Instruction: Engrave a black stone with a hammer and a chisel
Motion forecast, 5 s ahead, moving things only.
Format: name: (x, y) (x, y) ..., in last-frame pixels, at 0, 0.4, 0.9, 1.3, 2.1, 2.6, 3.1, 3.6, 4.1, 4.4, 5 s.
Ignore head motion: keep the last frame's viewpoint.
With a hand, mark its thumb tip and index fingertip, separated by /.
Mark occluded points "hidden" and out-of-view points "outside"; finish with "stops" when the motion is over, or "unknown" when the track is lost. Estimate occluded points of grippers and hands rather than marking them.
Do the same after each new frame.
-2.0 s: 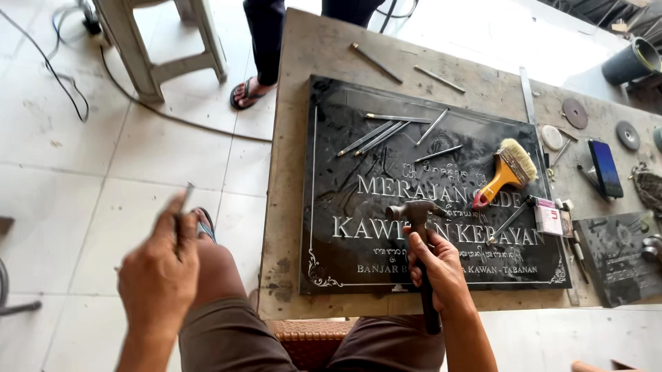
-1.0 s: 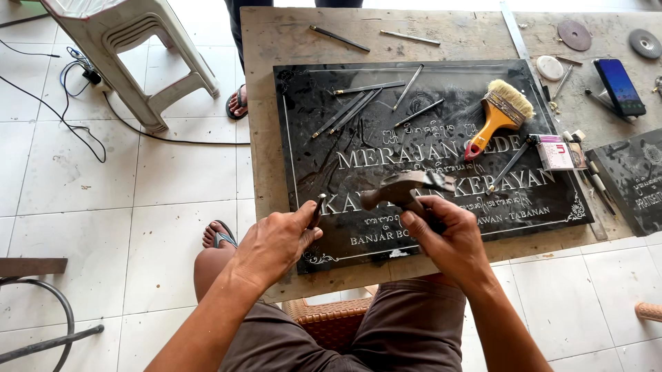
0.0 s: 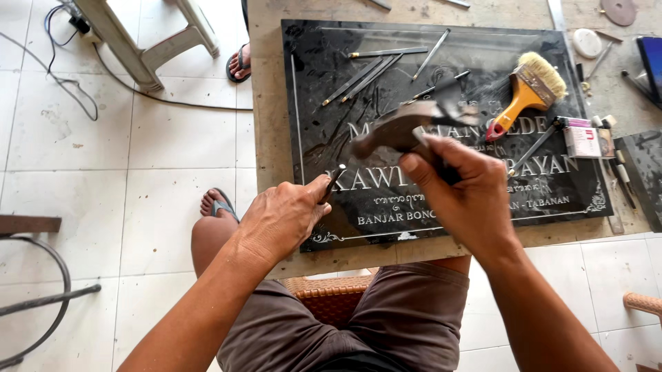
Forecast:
claw hammer with dark handle: (426, 143) (395, 145) (403, 168) (449, 141) (418, 117) (400, 115) (379, 119) (370, 116) (363, 110) (394, 125) (424, 198)
flat-tipped steel chisel: (332, 183) (316, 188) (248, 180) (363, 183) (351, 159) (341, 156) (335, 163) (328, 158) (324, 162) (400, 178) (247, 190)
left hand: (328, 207)/(322, 198) (324, 209)/(314, 194) (278, 183)/(258, 166) (363, 185)/(368, 188) (343, 164)/(351, 186) (338, 165)/(345, 183) (331, 167)/(343, 182) (329, 165)/(340, 178) (322, 167)/(336, 180) (379, 184)/(379, 182) (278, 205)/(260, 193)
right hand: (404, 160)/(404, 149) (372, 169)/(373, 143) (390, 185)/(389, 166) (432, 143)/(433, 166) (401, 139)/(398, 139) (390, 132)/(388, 142) (374, 126)/(373, 137) (370, 122)/(368, 125) (353, 128)/(359, 136) (376, 125)/(374, 127) (410, 180)/(400, 175)

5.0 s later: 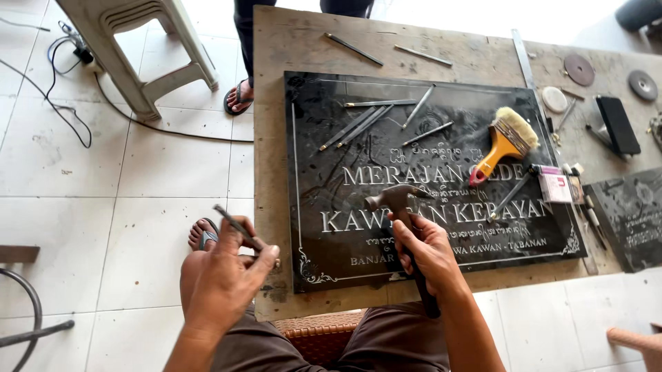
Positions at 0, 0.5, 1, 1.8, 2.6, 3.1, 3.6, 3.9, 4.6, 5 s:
claw hammer with dark handle: (410, 240) (403, 228) (367, 174) (373, 178) (373, 179) (394, 179) (390, 169) (381, 166) (361, 171) (392, 199)
flat-tipped steel chisel: (242, 231) (289, 223) (301, 220) (310, 228) (312, 232) (302, 215) (323, 219) (324, 221) (318, 224) (292, 245)
left hand: (271, 247)/(254, 234) (307, 241)/(296, 232) (311, 241)/(297, 218) (316, 245)/(303, 235) (314, 247)/(304, 235) (315, 235)/(305, 225) (320, 250)/(311, 240) (320, 252)/(312, 241) (318, 252)/(309, 244) (296, 248)/(292, 229)
right hand: (397, 223)/(388, 217) (388, 220)/(389, 227) (345, 186)/(350, 184) (367, 185)/(368, 184) (366, 187)/(366, 184) (382, 195)/(382, 188) (376, 183)/(377, 179) (364, 187)/(367, 187) (349, 189)/(352, 187) (377, 194)/(375, 202)

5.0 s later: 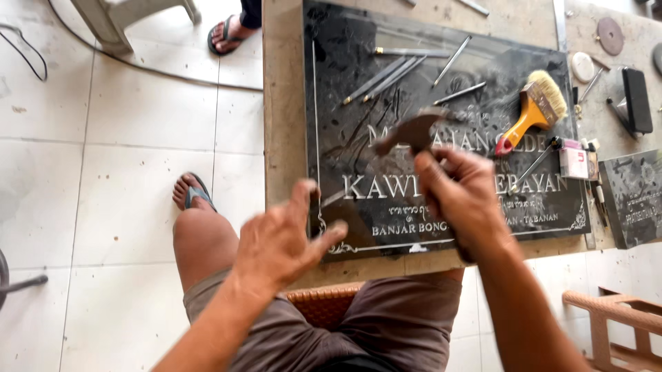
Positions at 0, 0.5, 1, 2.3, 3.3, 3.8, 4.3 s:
claw hammer with dark handle: (434, 167) (420, 207) (426, 188) (419, 131) (421, 115) (397, 119) (390, 115)
flat-tipped steel chisel: (313, 212) (199, 174) (323, 191) (323, 189) (330, 188) (328, 191) (323, 195)
left hand: (318, 215)/(312, 194) (219, 179)/(229, 166) (329, 218)/(318, 210) (334, 218)/(318, 191) (337, 222)/(330, 214) (334, 228)/(328, 221) (333, 229)/(324, 222)
right hand: (418, 160)/(413, 169) (406, 191)/(397, 188) (415, 198)/(412, 195) (399, 155)/(401, 157) (398, 138)/(398, 125) (372, 148)/(384, 153) (368, 143)/(372, 132)

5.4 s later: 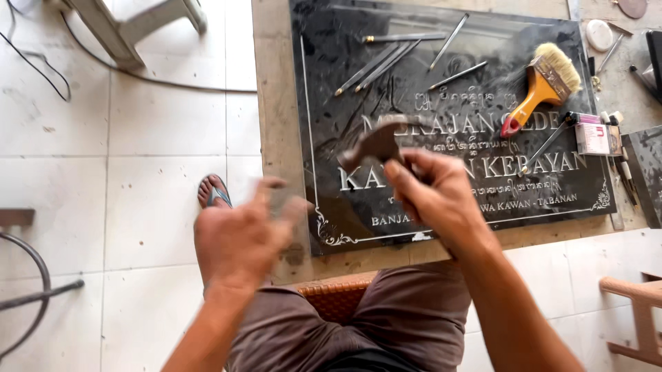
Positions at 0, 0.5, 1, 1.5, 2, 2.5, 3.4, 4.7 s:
claw hammer with dark handle: (401, 170) (424, 203) (422, 169) (409, 134) (387, 124) (363, 115) (442, 201) (429, 190)
flat-tipped steel chisel: (277, 205) (266, 192) (333, 180) (334, 187) (320, 183) (311, 182) (278, 197) (326, 84)
dark slim steel chisel: (365, 69) (365, 69) (365, 69) (365, 69) (365, 69) (365, 69) (365, 69) (391, 49)
left hand: (295, 208)/(271, 181) (294, 208)/(279, 200) (327, 208)/(321, 202) (327, 210)/(322, 205) (325, 208)/(309, 196) (323, 206)/(306, 203) (305, 201)/(275, 189) (357, 82)/(363, 88)
right hand: (390, 167)/(385, 172) (408, 192)/(403, 194) (412, 179)/(408, 175) (401, 139)/(399, 135) (364, 134)/(391, 147) (342, 132)/(380, 145) (426, 180)/(420, 186) (421, 193)/(410, 187)

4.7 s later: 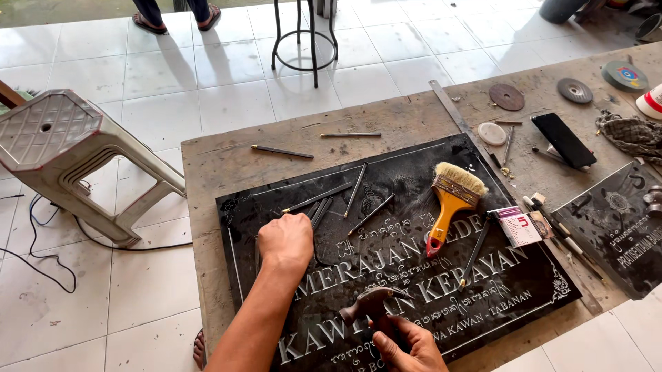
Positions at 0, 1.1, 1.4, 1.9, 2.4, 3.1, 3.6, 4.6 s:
claw hammer with dark handle: (385, 325) (391, 341) (340, 329) (262, 304) (255, 313) (236, 333) (225, 347) (215, 335)
dark slim steel chisel: (308, 214) (224, 361) outside outside outside outside outside outside
left hand: (292, 242)/(302, 243) outside/(249, 366) outside outside outside outside outside outside
right hand: (376, 333)/(368, 324) (368, 329)/(369, 334) (329, 353)/(325, 329) (254, 335)/(256, 325) (244, 342)/(246, 326) (227, 365)/(236, 341) outside/(232, 361) (211, 354)/(245, 361)

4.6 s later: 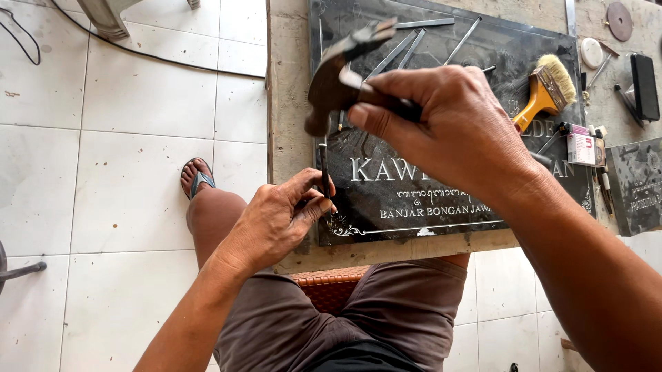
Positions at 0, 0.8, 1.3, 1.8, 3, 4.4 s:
claw hammer with dark handle: (367, 95) (437, 205) (437, 200) (486, 196) (451, 120) (503, 159)
dark slim steel chisel: (325, 173) (266, 199) (304, 184) (357, 180) (345, 171) (392, 166)
left hand: (330, 206)/(330, 193) (298, 198)/(276, 172) (322, 201)/(316, 190) (353, 203)/(345, 199) (343, 199)/(332, 189) (389, 172)/(384, 188)
right hand: (353, 116)/(393, 136) (423, 186)/(413, 180) (421, 189)/(416, 193) (466, 202)/(462, 196) (433, 147)/(429, 143) (493, 149)/(486, 161)

